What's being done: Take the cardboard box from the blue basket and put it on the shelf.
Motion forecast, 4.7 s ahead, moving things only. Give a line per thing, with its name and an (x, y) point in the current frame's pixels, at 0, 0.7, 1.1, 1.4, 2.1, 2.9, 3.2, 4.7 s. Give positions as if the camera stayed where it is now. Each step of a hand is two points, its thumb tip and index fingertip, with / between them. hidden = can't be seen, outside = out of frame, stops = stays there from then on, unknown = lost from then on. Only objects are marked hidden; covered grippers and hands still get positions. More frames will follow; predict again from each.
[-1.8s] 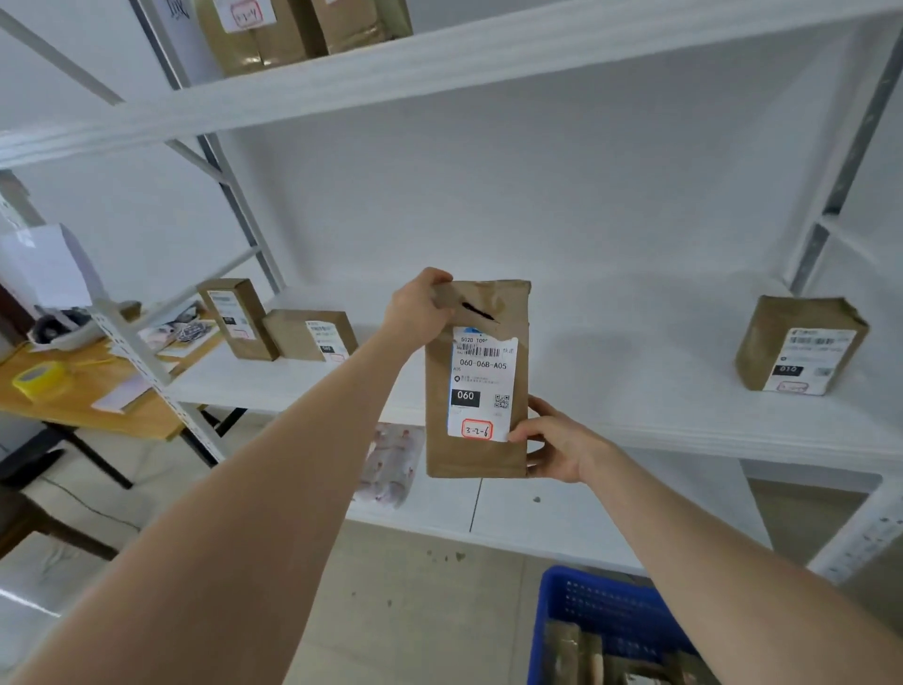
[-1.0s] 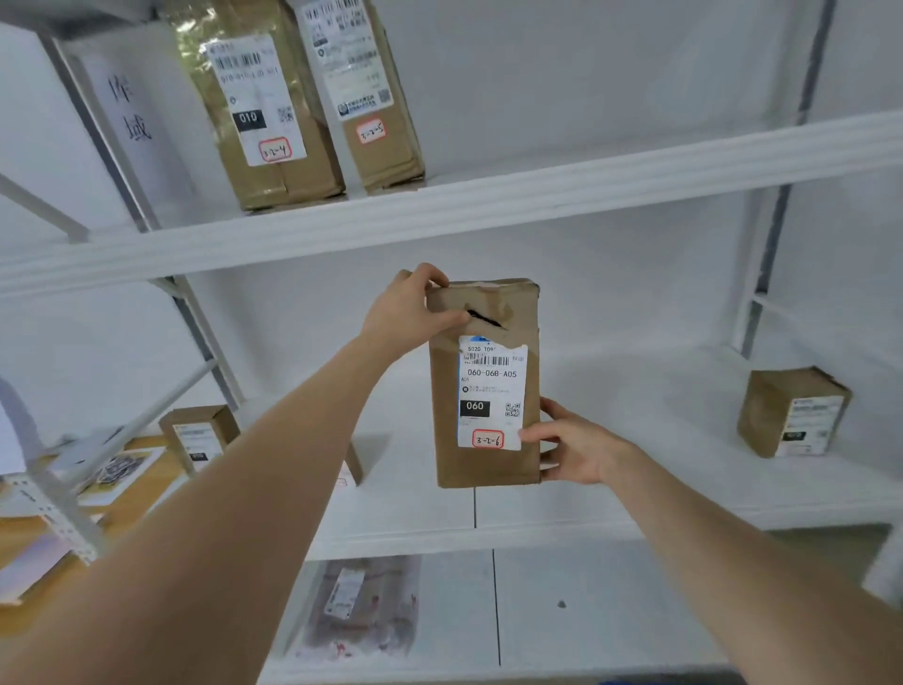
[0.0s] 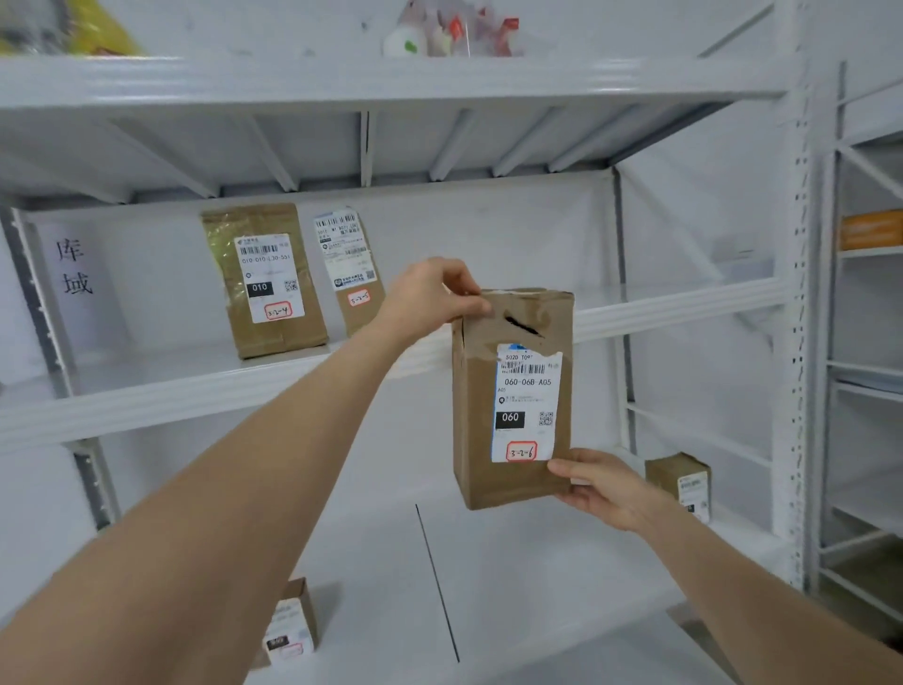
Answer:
tall cardboard box with a torn slit: (514, 398) (467, 214) (454, 238) (454, 250) (446, 256) (446, 253) (447, 254) (433, 258)
left hand: (494, 309)/(477, 301) (418, 124)/(418, 101) (398, 163)/(402, 134) (413, 187)/(413, 151) (427, 221)/(418, 159) (428, 227)/(419, 162) (427, 239)/(420, 162) (412, 239)/(409, 178)
right hand: (546, 470)/(543, 461) (495, 285)/(512, 286) (479, 297)/(497, 297) (481, 305)/(493, 304) (477, 315)/(488, 303) (474, 294)/(463, 259) (464, 298)/(461, 271) (437, 295)/(435, 290)

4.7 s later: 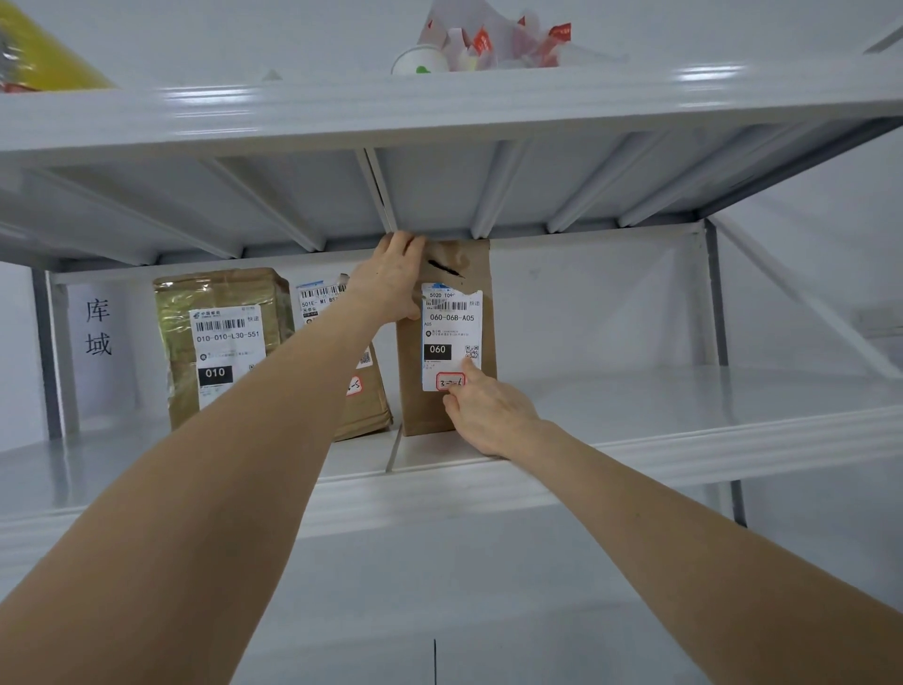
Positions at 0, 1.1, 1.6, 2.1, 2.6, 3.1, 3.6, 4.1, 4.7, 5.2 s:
tall cardboard box with a torn slit: (447, 336) (445, 369) stops
left hand: (420, 311)/(420, 232) (444, 392)/(437, 341) (548, 679)/(550, 627) outside outside outside outside outside outside outside
right hand: (447, 390)/(449, 379) (489, 425)/(488, 404) (605, 683)/(590, 624) outside outside outside outside outside outside outside

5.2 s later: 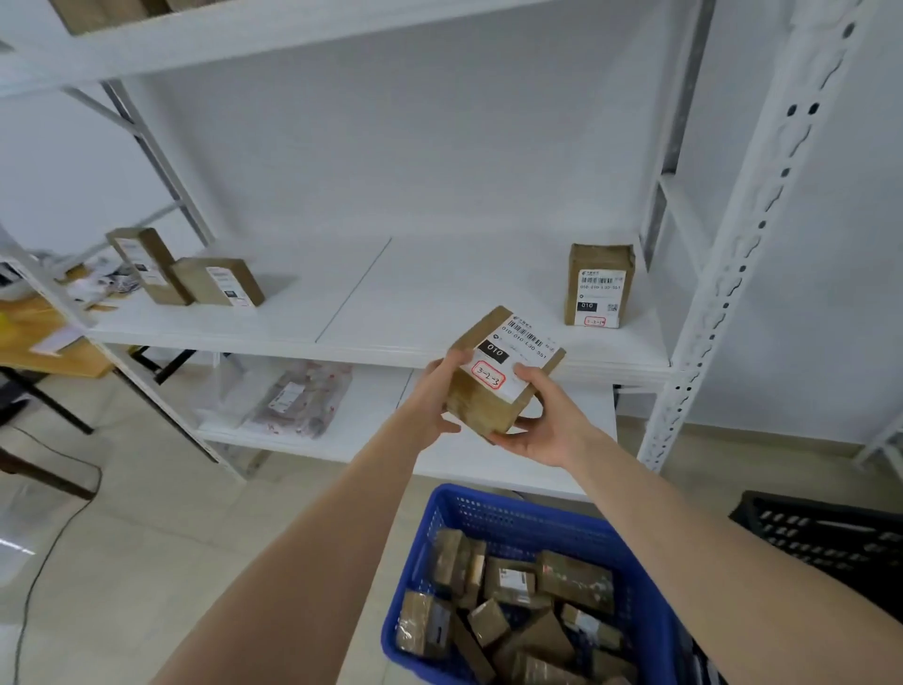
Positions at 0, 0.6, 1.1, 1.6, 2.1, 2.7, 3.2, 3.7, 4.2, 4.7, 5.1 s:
small cardboard box with 010 label: (502, 371) (459, 356) (323, 297) (212, 234) (162, 205) (74, 178) outside outside outside outside outside
left hand: (477, 355)/(468, 365) (427, 327)/(426, 338) (291, 272)/(301, 272) (180, 207)/(193, 219) (131, 177)/(150, 199) (39, 149)/(75, 167) outside outside outside outside outside
right hand: (504, 371)/(504, 378) (461, 363)/(471, 363) (328, 308)/(337, 296) (214, 236)/(236, 230) (177, 198)/(184, 202) (75, 164)/(110, 172) outside outside outside outside outside

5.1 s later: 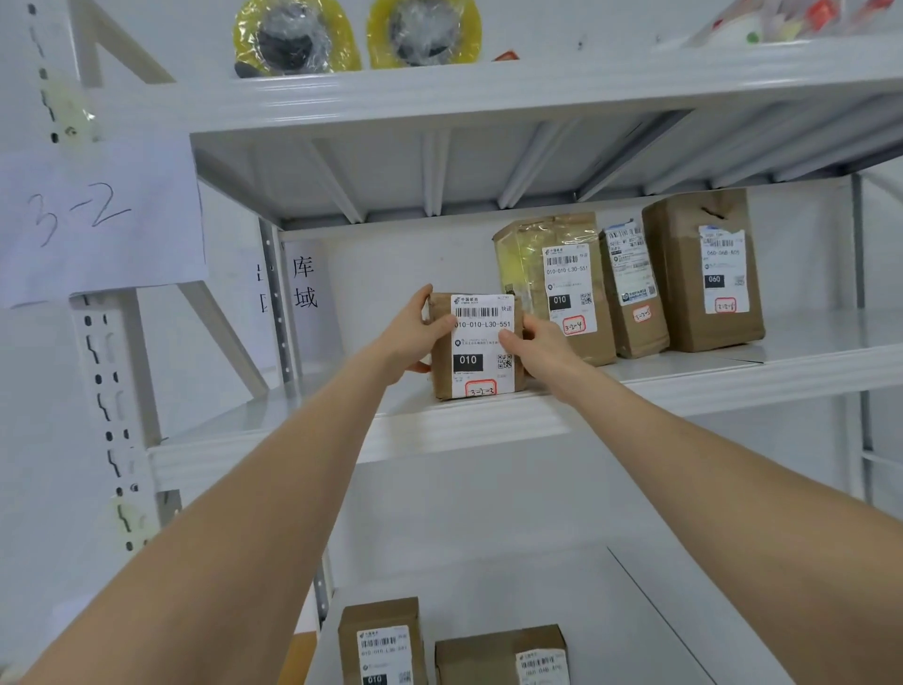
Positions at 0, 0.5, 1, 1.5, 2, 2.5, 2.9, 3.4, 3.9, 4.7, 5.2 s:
small cardboard box with 010 label: (477, 346) (491, 345) (498, 345) (494, 347) (483, 347) (472, 345) stops
left hand: (453, 316)/(427, 287) (470, 313)/(446, 286) (481, 316)/(451, 282) (489, 316)/(491, 278) (471, 316)/(480, 282) (456, 315)/(468, 285) (454, 316)/(465, 287) (445, 321)/(458, 283) (471, 377)/(472, 337) outside outside
right hand: (502, 333)/(496, 323) (527, 331)/(522, 326) (532, 338)/(533, 316) (540, 363)/(521, 311) (523, 360)/(508, 315) (507, 355)/(491, 328) (503, 354)/(489, 339) (506, 353)/(489, 337) (535, 375)/(529, 350) outside outside

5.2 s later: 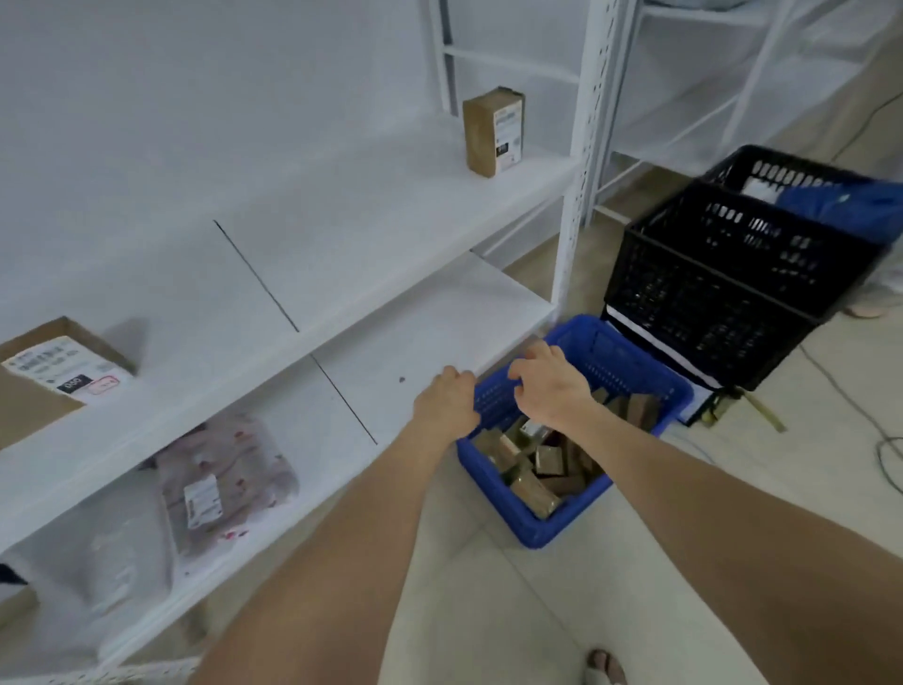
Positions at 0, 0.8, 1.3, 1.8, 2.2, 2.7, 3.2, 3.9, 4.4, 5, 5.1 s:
flat taped cardboard box with 060 label: (535, 494) (535, 494) (535, 494) (538, 489) (541, 456) (530, 306) (532, 191) (502, 22) outside outside outside
left hand: (471, 410)/(469, 379) (568, 373)/(556, 362) (540, 429)/(532, 433) (532, 475)/(512, 477) (525, 434)/(513, 437) (551, 303)/(510, 292) (527, 154)/(494, 140) (481, 12)/(418, 36) outside outside outside
right hand: (520, 379)/(512, 367) (594, 359)/(584, 343) (563, 407)/(558, 401) (545, 477)/(543, 487) (556, 443)/(538, 442) (552, 316)/(534, 313) (556, 208)/(521, 184) (521, 53)/(506, 61) (483, 6)/(468, 22) outside outside

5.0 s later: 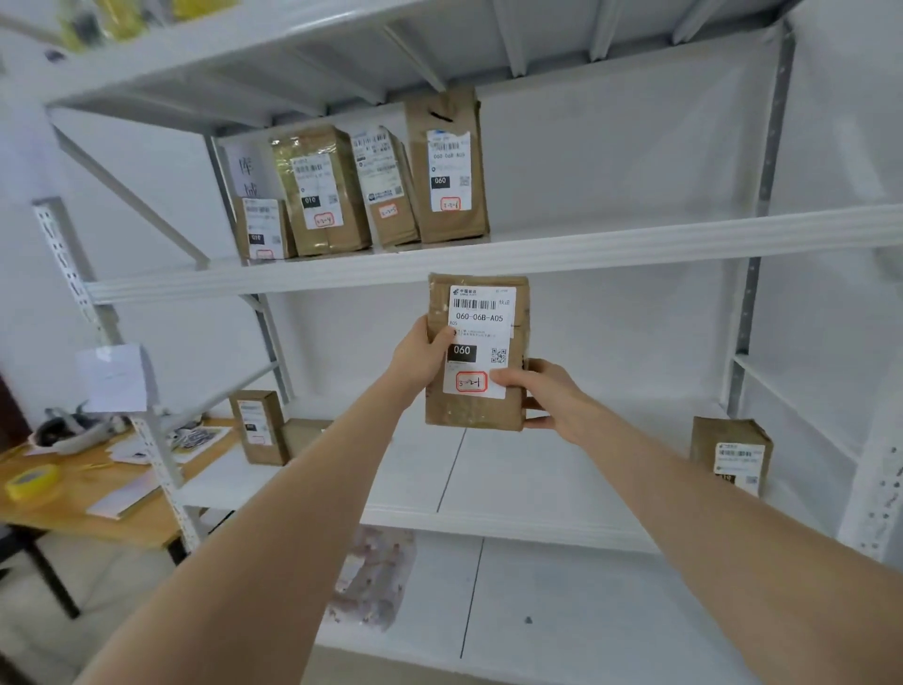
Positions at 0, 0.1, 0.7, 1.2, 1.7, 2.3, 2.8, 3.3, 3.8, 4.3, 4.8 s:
flat taped cardboard box with 060 label: (477, 352) (457, 345) (303, 272) (200, 220) (159, 197) (130, 213) (111, 214) (120, 223) (124, 229) (117, 230) (129, 230)
left hand: (448, 327)/(445, 323) (425, 320)/(423, 320) (276, 251)/(289, 258) (182, 206)/(202, 210) (136, 188)/(153, 179) (128, 191)/(141, 190) (116, 191)/(120, 193) (123, 205)/(122, 197) (131, 204)/(114, 178) (146, 203)/(137, 167) (152, 202)/(150, 171)
right hand: (489, 376)/(500, 368) (471, 367)/(484, 360) (322, 295)/(354, 284) (221, 245)/(255, 233) (179, 212)/(200, 205) (159, 224)/(186, 213) (157, 226)/(174, 222) (173, 233)/(187, 228) (171, 251)/(187, 230) (178, 256)/(156, 211) (179, 259)/(166, 228)

